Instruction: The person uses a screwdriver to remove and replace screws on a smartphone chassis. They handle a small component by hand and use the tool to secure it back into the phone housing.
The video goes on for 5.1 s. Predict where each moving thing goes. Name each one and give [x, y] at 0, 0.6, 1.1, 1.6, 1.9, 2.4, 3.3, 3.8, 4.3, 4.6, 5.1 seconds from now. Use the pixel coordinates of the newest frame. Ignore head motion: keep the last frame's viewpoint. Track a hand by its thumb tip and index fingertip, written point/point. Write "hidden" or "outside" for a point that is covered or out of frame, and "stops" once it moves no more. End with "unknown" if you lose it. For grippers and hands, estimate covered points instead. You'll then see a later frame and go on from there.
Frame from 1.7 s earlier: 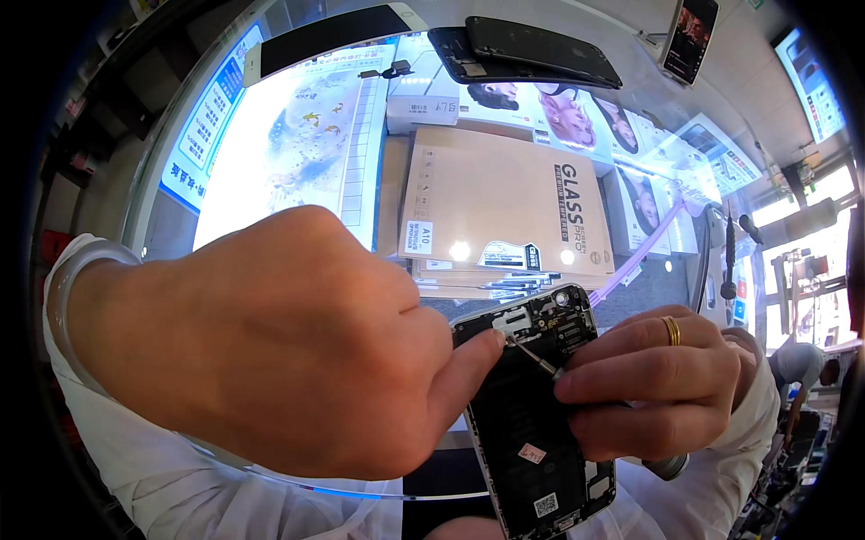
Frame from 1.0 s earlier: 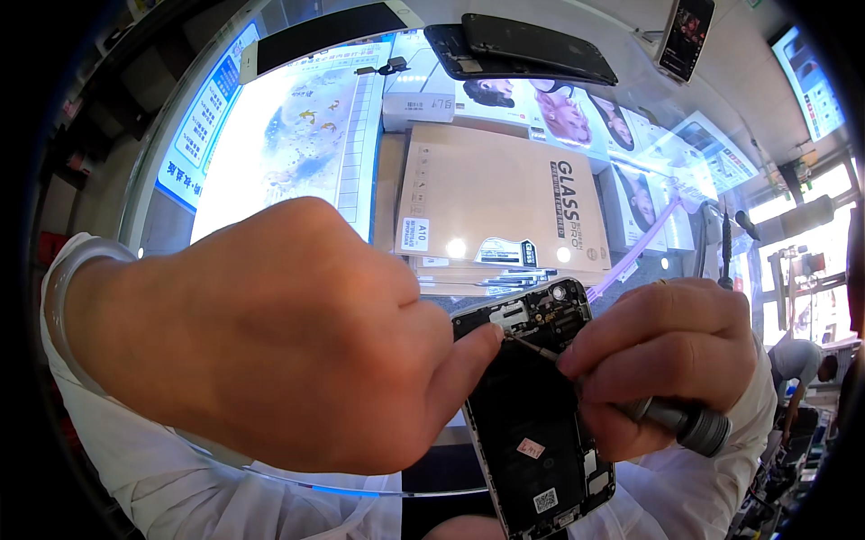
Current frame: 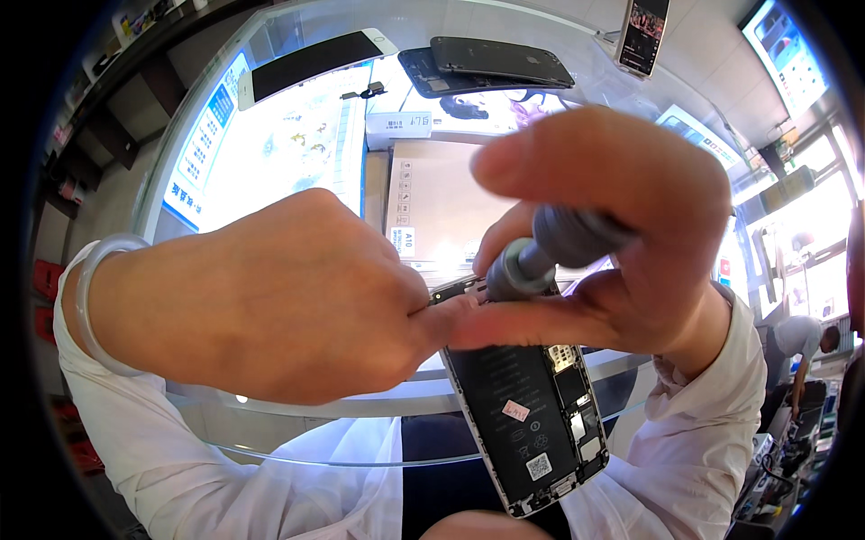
gray precision screwdriver: [541, 254] [533, 242] [529, 248] [537, 247] [537, 245] [538, 239] [555, 258] [553, 255] [571, 223] [589, 130] [490, 127]
left hand: [399, 332]/[406, 310] [382, 341]/[368, 322] [386, 341]/[404, 322] [377, 341]/[402, 321] [355, 346]/[390, 327] [359, 308]/[398, 311] [413, 308]/[461, 272] [423, 334]/[465, 291] [405, 333]/[451, 287] [327, 155]/[327, 139] [334, 151]/[331, 140]
right hand: [482, 335]/[470, 160] [478, 320]/[472, 126] [492, 312]/[502, 97] [514, 287]/[473, 132] [495, 297]/[489, 148] [500, 301]/[529, 90] [531, 307]/[568, 133] [530, 307]/[567, 135] [528, 293]/[621, 46] [575, 154]/[622, 31] [489, 142]/[502, 103]

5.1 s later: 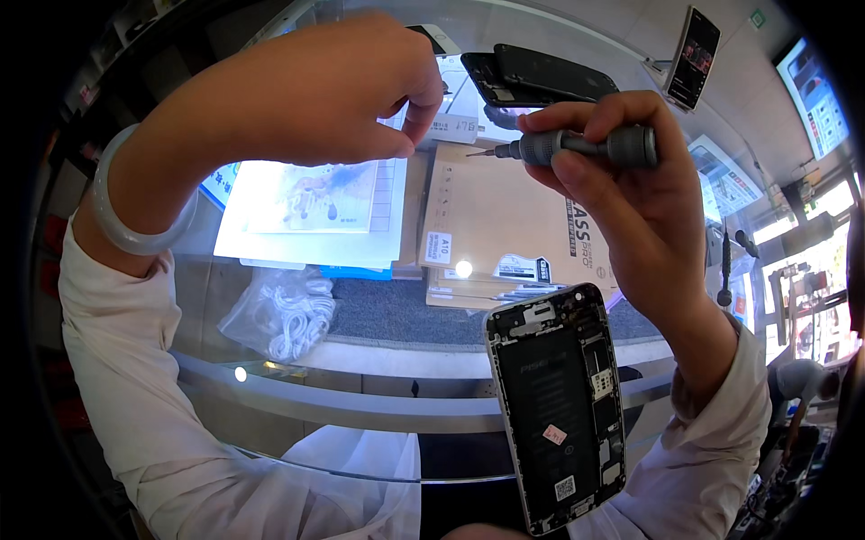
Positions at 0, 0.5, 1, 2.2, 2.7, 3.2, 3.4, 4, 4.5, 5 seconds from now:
gray precision screwdriver: [568, 148] [597, 159] [616, 174] [642, 192] [655, 196] [679, 195] [675, 196] [680, 207] [678, 229] [688, 235]
tiny screw: hidden hidden [481, 173] [485, 214] [489, 213] [502, 193] [503, 196] [511, 199] [505, 238] [504, 233]
left hand: [389, 145]/[387, 133] [443, 179]/[447, 150] [467, 192]/[468, 170] [468, 238]/[459, 215] [469, 234]/[464, 208] [482, 234]/[474, 187] [486, 240]/[475, 190] [496, 228]/[489, 199] [488, 259]/[485, 223] [493, 256]/[495, 226]
right hand: [564, 164]/[582, 126] [598, 171]/[617, 136] [628, 182]/[646, 146] [655, 175]/[676, 134] [671, 210]/[694, 161] [709, 205]/[727, 153] [707, 206]/[726, 155] [702, 220]/[734, 179] [698, 238]/[731, 198] [700, 257]/[740, 209]

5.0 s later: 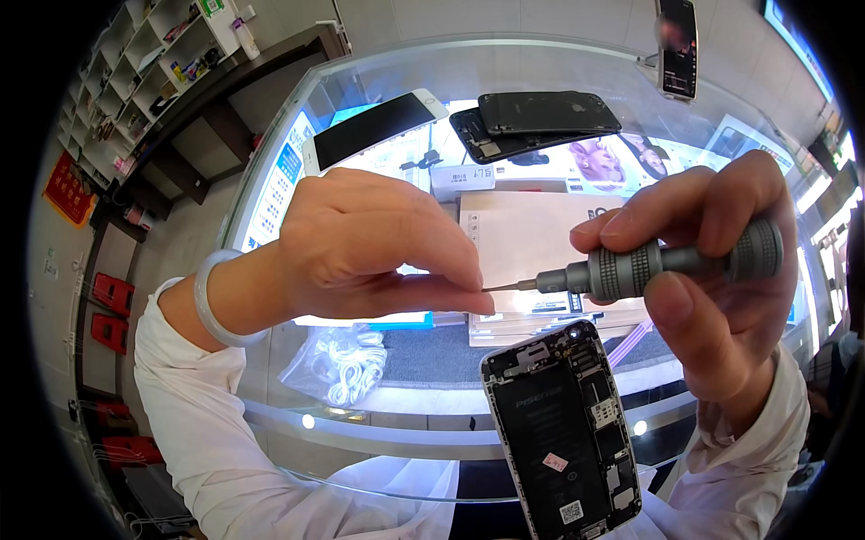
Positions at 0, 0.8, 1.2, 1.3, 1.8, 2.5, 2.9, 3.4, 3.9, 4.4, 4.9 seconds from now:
gray precision screwdriver: [646, 267] [648, 265] [645, 268] [644, 269] [642, 270] [623, 325] [594, 336] [594, 337] [594, 339] [555, 342] [558, 323]
left hand: [479, 310]/[470, 287] [478, 291]/[475, 273] [477, 290]/[474, 273] [478, 291]/[473, 272] [479, 297]/[477, 273] [492, 350]/[483, 336] [500, 353]/[489, 343] [492, 360]/[471, 349] [485, 356]/[477, 343] [502, 369]/[483, 359] [499, 348]/[485, 334]
right hand: [657, 290]/[711, 219] [664, 292]/[713, 229] [646, 302]/[706, 235] [650, 293]/[705, 227] [652, 291]/[705, 230] [588, 359]/[670, 175] [554, 374]/[630, 212] [554, 369]/[630, 210] [555, 377]/[618, 229] [538, 371]/[519, 244] [530, 370]/[537, 228]

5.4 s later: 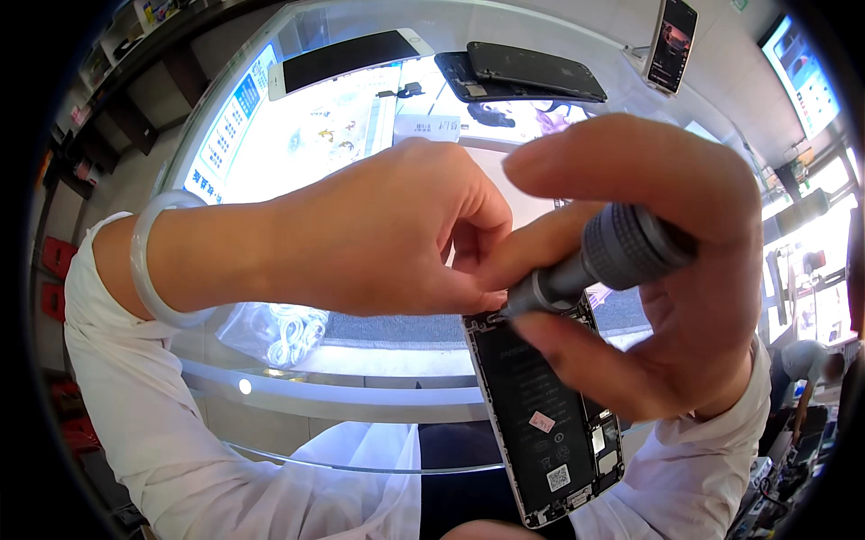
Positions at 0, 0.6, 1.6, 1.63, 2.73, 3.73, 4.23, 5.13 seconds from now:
gray precision screwdriver: [570, 275] [643, 226] [569, 268] [568, 269] [611, 248] [652, 189] [625, 215] [604, 256]
left hand: [493, 300]/[476, 287] [479, 310]/[473, 289] [452, 324]/[462, 305] [450, 325]/[457, 305] [468, 325]/[487, 307] [457, 340]/[483, 305] [445, 339]/[489, 305] [418, 320]/[437, 312]
right hand: [494, 328]/[528, 154] [584, 284]/[666, 70] [512, 300]/[560, 122] [513, 298]/[561, 122] [554, 261]/[653, 81] [599, 221]/[654, 76] [586, 256]/[644, 91] [555, 281]/[648, 105]

